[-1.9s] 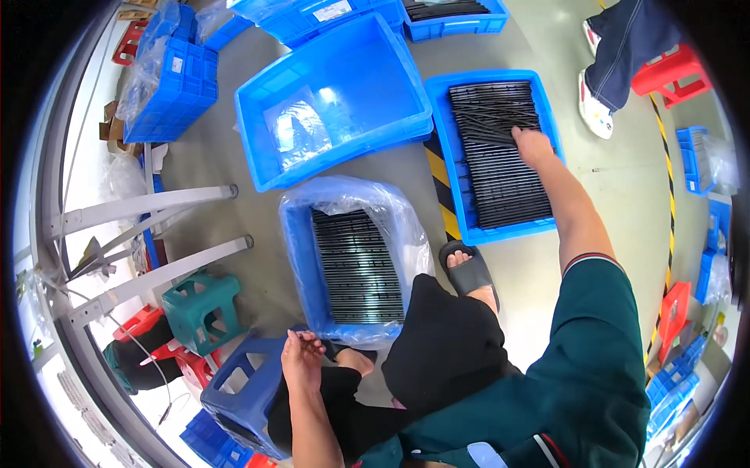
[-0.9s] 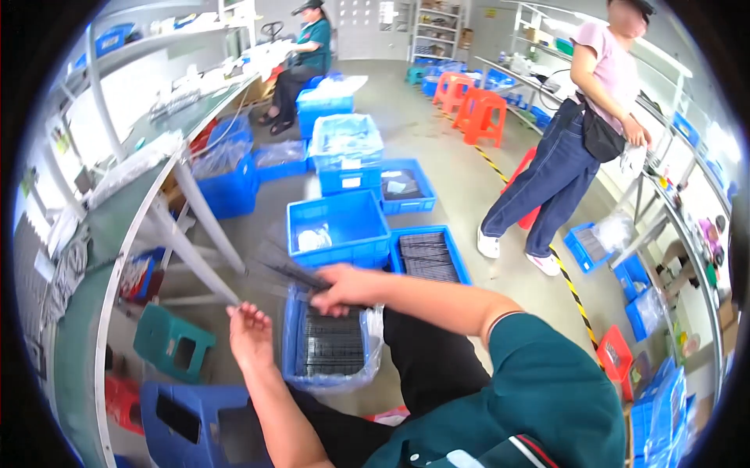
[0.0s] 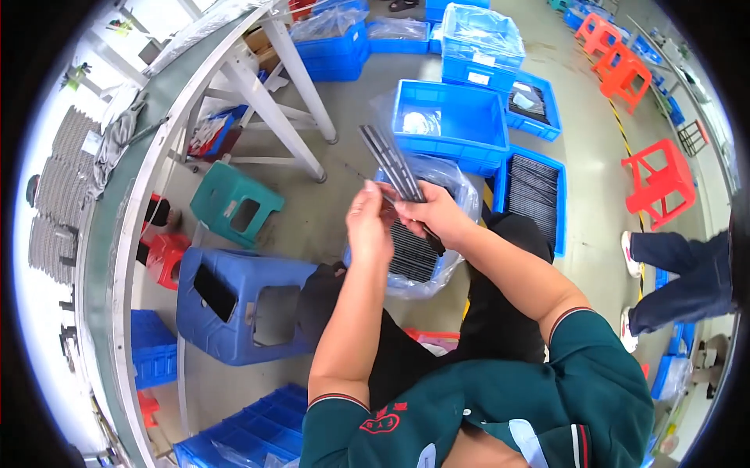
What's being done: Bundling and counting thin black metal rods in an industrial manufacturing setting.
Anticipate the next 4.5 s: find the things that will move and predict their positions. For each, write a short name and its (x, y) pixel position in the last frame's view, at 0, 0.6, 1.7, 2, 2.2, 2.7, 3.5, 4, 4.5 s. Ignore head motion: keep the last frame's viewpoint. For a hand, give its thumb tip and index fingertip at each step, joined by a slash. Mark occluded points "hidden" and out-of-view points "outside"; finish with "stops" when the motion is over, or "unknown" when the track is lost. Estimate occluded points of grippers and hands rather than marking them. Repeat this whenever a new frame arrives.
bundle of thin black rods: (405, 187) (421, 158) (393, 204) (393, 196) (394, 195) (410, 165) (409, 188) (410, 189) (412, 200)
left hand: (364, 182)/(381, 187) (418, 204)/(427, 218) (324, 194)/(337, 200) (324, 188)/(344, 194) (338, 185)/(357, 192) (389, 198)/(400, 210) (416, 216)/(424, 231) (343, 190)/(356, 196) (332, 188)/(350, 189)
right hand: (399, 205)/(399, 202) (404, 169)/(417, 172) (397, 220)/(402, 216) (402, 215)/(409, 212) (401, 212)/(407, 210) (398, 179)/(400, 180) (397, 191)/(407, 195) (408, 201)/(415, 200) (407, 213)/(419, 212)

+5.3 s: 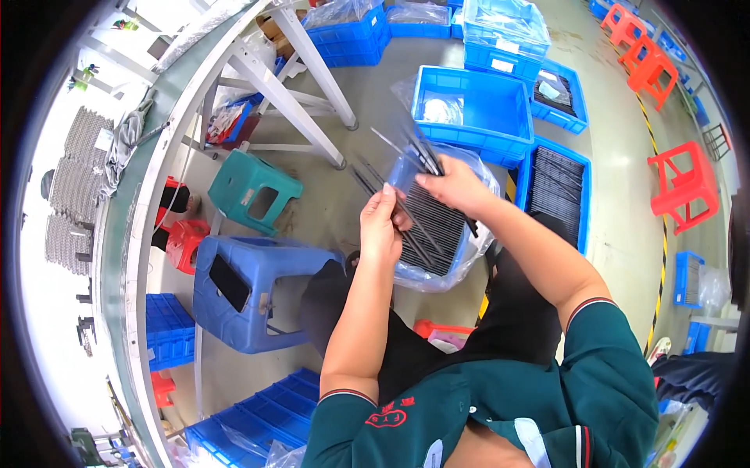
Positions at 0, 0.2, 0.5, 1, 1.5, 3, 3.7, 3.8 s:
bundle of thin black rods: (427, 170) (428, 161) (470, 118) (406, 188) (414, 197) (421, 179) (483, 128) (436, 162)
small metal ring gauge: hidden (424, 204) (439, 229) (420, 217) hidden hidden (427, 218) (420, 206)
left hand: (386, 187)/(398, 200) (418, 197)/(426, 213) (435, 227)/(437, 243) (410, 208)/(423, 224) (334, 190)/(351, 192) (379, 184)/(391, 197) (420, 210)/(430, 225) (413, 200)/(425, 213)
right hand: (414, 179)/(421, 180) (414, 171)/(422, 177) (452, 114)/(459, 124) (397, 192)/(411, 197) (408, 202)/(415, 205) (411, 182)/(423, 186) (466, 115)/(474, 125) (424, 158)/(433, 165)

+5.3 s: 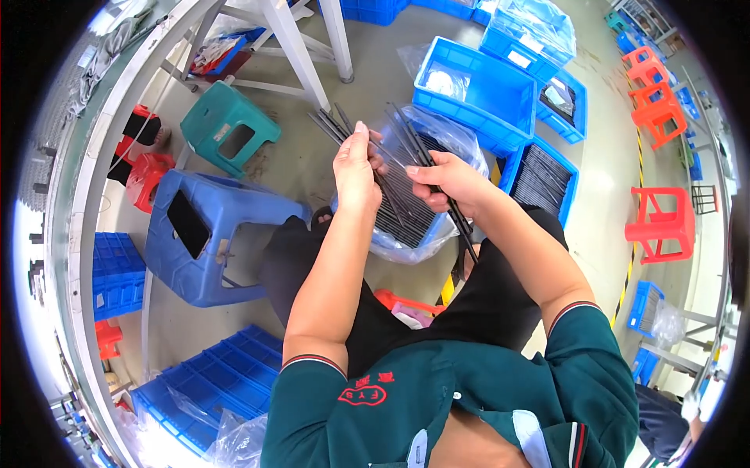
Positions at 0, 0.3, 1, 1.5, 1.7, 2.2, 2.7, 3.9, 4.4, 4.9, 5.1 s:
bundle of thin black rods: (422, 166) (417, 161) (500, 113) (411, 167) (411, 158) (408, 170) (412, 170) (394, 172) (413, 175) (406, 194) (407, 191)
small metal ring gauge: hidden hidden (441, 196) (424, 179) hidden hidden hidden hidden hidden (412, 174) (411, 174)
left hand: (361, 124)/(375, 138) (378, 136)/(390, 153) (438, 184)/(436, 205) (417, 166)/(423, 187) (402, 152)/(412, 171) (347, 130)/(366, 141) (369, 131)/(384, 146) (368, 133)/(379, 150) (416, 150)/(421, 172) (407, 161)/(415, 186) (405, 160)/(415, 184)
right hand: (409, 169)/(418, 172) (402, 153)/(410, 162) (488, 78)/(494, 93) (398, 149)/(406, 151) (401, 140)/(410, 144) (411, 168)/(419, 174) (405, 167)/(414, 173) (418, 132)/(421, 140) (411, 129)/(414, 137) (460, 90)/(464, 106) (403, 132)/(415, 145)

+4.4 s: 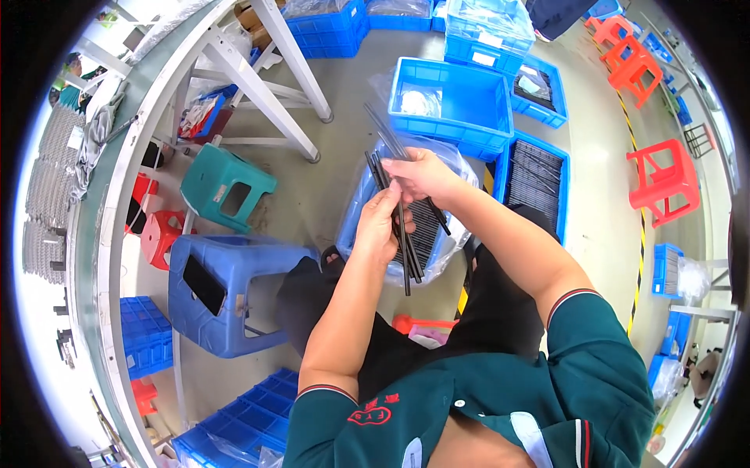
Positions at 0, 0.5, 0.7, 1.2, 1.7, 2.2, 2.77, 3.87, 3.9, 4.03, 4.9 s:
bundle of thin black rods: (398, 205) (395, 225) (395, 222) (354, 220) (368, 215) (376, 210) (360, 217) (385, 222) (387, 221) (388, 219) (357, 212)
small metal ring gauge: hidden (396, 205) (395, 206) hidden hidden hidden hidden (381, 199) (384, 196) (385, 198) hidden
left hand: (396, 181)/(405, 201) (388, 195)/(401, 216) (386, 195)/(400, 215) (331, 183)/(348, 189) (345, 177)/(364, 183) (352, 177)/(374, 182) (332, 175)/(351, 184) (375, 190)/(392, 206) (374, 188)/(392, 204) (372, 189)/(391, 206) (323, 177)/(344, 181)
right hand: (387, 162)/(392, 168) (425, 112)/(433, 127) (381, 167)/(395, 175) (385, 186)/(389, 192) (384, 200)/(385, 200) (372, 188)/(374, 194) (376, 201)/(379, 203) (406, 125)/(417, 139) (396, 141)/(409, 154) (371, 180)/(391, 185) (392, 210)/(388, 199)

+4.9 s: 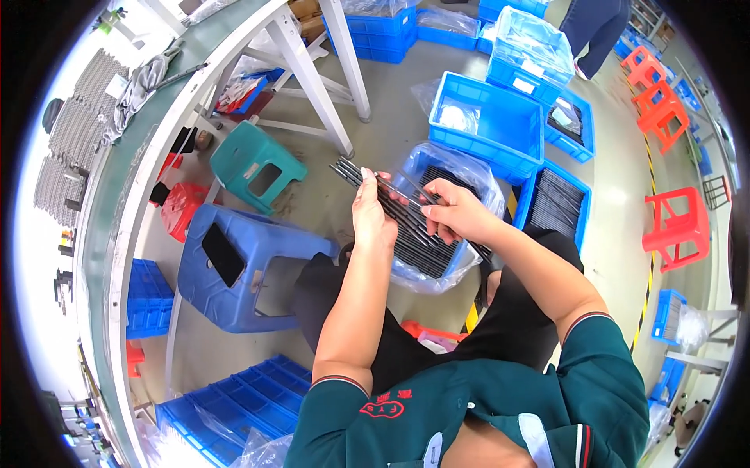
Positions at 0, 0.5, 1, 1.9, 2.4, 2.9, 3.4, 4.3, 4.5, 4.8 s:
bundle of thin black rods: (393, 208) (413, 214) (413, 216) (427, 221) (391, 209) (389, 205) (409, 210) (428, 226) (438, 229) (449, 161)
small metal ring gauge: hidden hidden hidden (424, 198) hidden hidden hidden (433, 201) (443, 197) (407, 198)
left hand: (365, 169)/(384, 177) (397, 175)/(412, 191) (400, 175)/(412, 191) (414, 188)/(429, 208) (369, 175)/(389, 182) (361, 172)/(381, 174) (393, 177)/(413, 188) (422, 192)/(435, 208) (434, 188)/(445, 205) (398, 154)/(415, 165)
right hand: (427, 211)/(424, 201) (413, 187)/(411, 185) (425, 167)/(423, 176) (425, 163)/(435, 175) (429, 185)/(418, 182) (426, 214)/(414, 193) (412, 189)/(406, 173) (425, 168)/(436, 182) (418, 178)/(423, 196) (453, 109)/(456, 127)

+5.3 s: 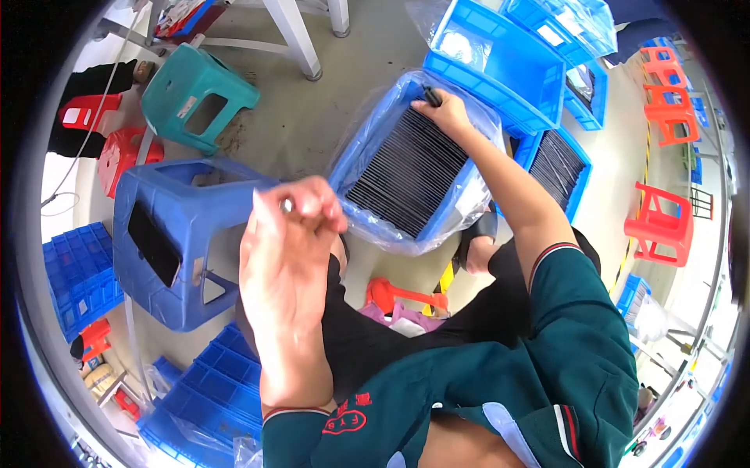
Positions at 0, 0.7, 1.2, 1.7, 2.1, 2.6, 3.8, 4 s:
bundle of thin black rods: (451, 115) (436, 132) (440, 127) (437, 123) (438, 121) (442, 126) stops
small metal ring gauge: (287, 206) (265, 227) (281, 221) (270, 236) (266, 237) (270, 243) (291, 224) (294, 219)
left hand: (244, 202)/(296, 211) (219, 211)/(291, 240) (251, 201)/(301, 244) (234, 214)/(292, 253) (229, 221)/(289, 259) (236, 225)/(291, 268) (263, 203)/(313, 246) (264, 200)/(312, 242)
right hand: (409, 105)/(425, 105) (419, 140)/(436, 121) (445, 140)/(448, 125) (454, 133)/(448, 120) (456, 138)/(454, 132) (437, 145)/(442, 140) (428, 132)/(431, 135) (430, 132)/(431, 137)

